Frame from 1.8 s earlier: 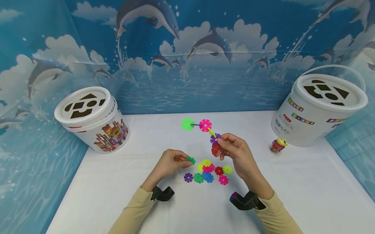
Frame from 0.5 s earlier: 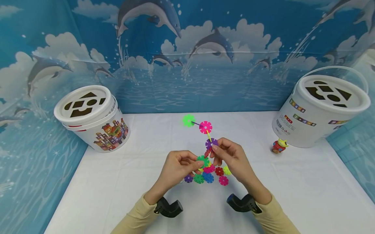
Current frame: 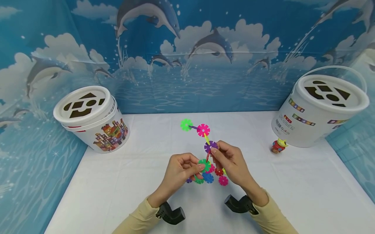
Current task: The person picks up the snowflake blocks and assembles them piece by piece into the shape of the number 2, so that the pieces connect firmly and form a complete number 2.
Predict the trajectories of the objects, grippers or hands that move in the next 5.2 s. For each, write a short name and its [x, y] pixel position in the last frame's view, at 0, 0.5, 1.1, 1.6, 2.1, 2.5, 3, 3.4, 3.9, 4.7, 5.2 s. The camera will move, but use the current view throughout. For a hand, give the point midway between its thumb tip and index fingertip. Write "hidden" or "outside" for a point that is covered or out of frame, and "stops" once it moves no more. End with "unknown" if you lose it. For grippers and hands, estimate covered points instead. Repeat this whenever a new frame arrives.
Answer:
multicolored snowflake block chain: [207, 138] [217, 131] [213, 134] [215, 133] [222, 128] [221, 129] [219, 130] [217, 130] [215, 132] [213, 133] [208, 136]
green snowflake block: [204, 166] [204, 161] [200, 159] [201, 158] [199, 153] [191, 156] [193, 152] [199, 155] [200, 155] [206, 161] [206, 166]
left hand: [208, 167] [209, 163] [206, 161] [205, 159] [203, 155] [196, 159] [197, 154] [200, 152] [201, 149] [209, 161] [209, 167]
right hand: [218, 155] [223, 149] [218, 152] [220, 151] [226, 145] [226, 144] [225, 145] [223, 146] [220, 148] stops

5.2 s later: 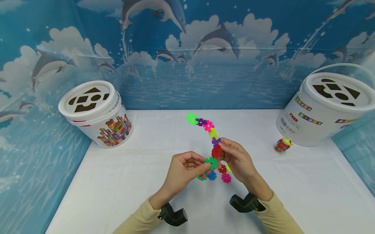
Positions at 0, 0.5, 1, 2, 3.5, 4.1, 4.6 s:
multicolored snowflake block chain: [213, 134] [214, 135] [216, 134] [215, 136] [209, 121] [211, 121] [215, 120]
green snowflake block: [211, 164] [212, 167] [212, 166] [207, 162] [211, 147] [216, 147] [227, 146]
left hand: [214, 165] [214, 167] [214, 167] [211, 162] [206, 158] [202, 172] [200, 174]
right hand: [225, 148] [225, 148] [225, 147] [222, 153] [219, 151] [225, 150] [234, 148]

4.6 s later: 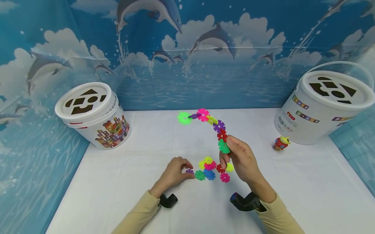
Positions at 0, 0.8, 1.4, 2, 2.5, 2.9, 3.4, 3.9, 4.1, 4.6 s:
multicolored snowflake block chain: [212, 120] [211, 122] [206, 118] [214, 120] [204, 120] [202, 122] [199, 123] [200, 121] [198, 120] [202, 116]
green snowflake block: [224, 146] [224, 148] [217, 144] [234, 145] [217, 146] [210, 147] [209, 148] [206, 144] [205, 142] [210, 138]
purple snowflake block: [189, 172] [192, 165] [204, 154] [202, 154] [203, 157] [202, 155] [203, 156] [200, 150] [199, 149] [203, 145]
left hand: [199, 174] [200, 167] [207, 158] [205, 159] [207, 160] [207, 159] [209, 161] [206, 155] [205, 154] [197, 160]
right hand: [231, 148] [230, 149] [225, 147] [240, 146] [225, 148] [218, 150] [216, 150] [213, 148] [210, 148] [215, 142]

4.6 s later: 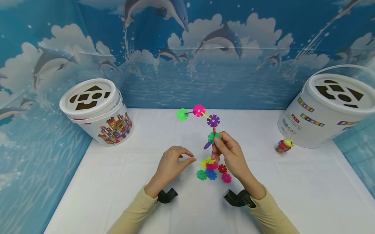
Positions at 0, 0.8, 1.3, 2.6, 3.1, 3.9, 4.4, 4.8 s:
multicolored snowflake block chain: [206, 116] [220, 111] [226, 110] [211, 117] [208, 121] [209, 120] [200, 116] [196, 114]
green snowflake block: [214, 138] [225, 134] [231, 134] [220, 141] [220, 142] [219, 144] [215, 138] [213, 134]
purple snowflake block: [207, 145] [222, 143] [230, 143] [220, 151] [217, 152] [213, 153] [210, 148] [209, 144]
white snowflake block: hidden hidden [191, 171] [212, 163] [212, 162] [208, 160] [206, 155] [203, 152]
left hand: [200, 159] [189, 177] [198, 174] [215, 165] [216, 164] [211, 159] [209, 155] [207, 152]
right hand: [220, 142] [232, 138] [237, 135] [228, 142] [227, 146] [224, 149] [219, 152] [212, 158]

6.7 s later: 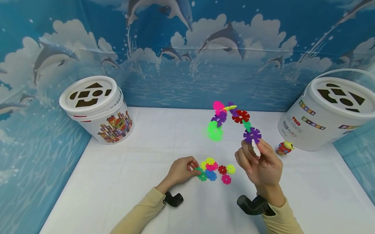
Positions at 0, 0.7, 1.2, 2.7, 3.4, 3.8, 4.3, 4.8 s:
multicolored snowflake block chain: [230, 108] [233, 109] [225, 103] [210, 108] [205, 111] [205, 111] [210, 107] [215, 107]
green snowflake block: [247, 125] [251, 126] [249, 123] [232, 126] [228, 128] [227, 128] [230, 128] [232, 130]
purple snowflake block: [253, 135] [256, 136] [247, 134] [229, 137] [225, 139] stops
white snowflake block: [256, 149] [259, 150] [242, 146] [224, 146] [221, 148] stops
green snowflake block: [200, 170] [200, 170] [200, 166] [214, 152] [215, 154] [215, 153] [214, 156] [216, 157]
left hand: [205, 170] [206, 170] [206, 165] [217, 157] [218, 158] [217, 158] [217, 160] [220, 163]
right hand: [262, 150] [267, 151] [253, 149] [234, 151] [230, 153] [230, 153] [227, 152] [227, 153]

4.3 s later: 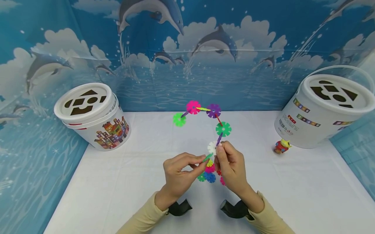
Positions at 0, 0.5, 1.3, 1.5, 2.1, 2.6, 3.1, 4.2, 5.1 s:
multicolored snowflake block chain: [203, 109] [208, 109] [205, 110] [204, 111] [204, 107] [215, 100] [217, 99] [217, 99] [221, 97]
green snowflake block: [223, 129] [226, 131] [223, 131] [222, 131] [222, 127] [232, 121] [233, 119] [235, 119] [239, 119]
purple snowflake block: [219, 139] [221, 140] [219, 141] [218, 141] [217, 137] [226, 130] [229, 128] [230, 128] [235, 130]
white snowflake block: [213, 148] [213, 148] [211, 150] [211, 150] [211, 145] [220, 136] [222, 135] [224, 135] [227, 137]
green snowflake block: [209, 157] [210, 158] [209, 159] [211, 159] [210, 153] [216, 145] [219, 144] [220, 145] [223, 147]
left hand: [212, 162] [214, 164] [213, 164] [214, 164] [213, 159] [213, 152] [210, 173] [211, 169] [202, 168]
right hand: [222, 153] [222, 154] [221, 156] [221, 156] [220, 152] [227, 143] [230, 141] [232, 141] [236, 144]

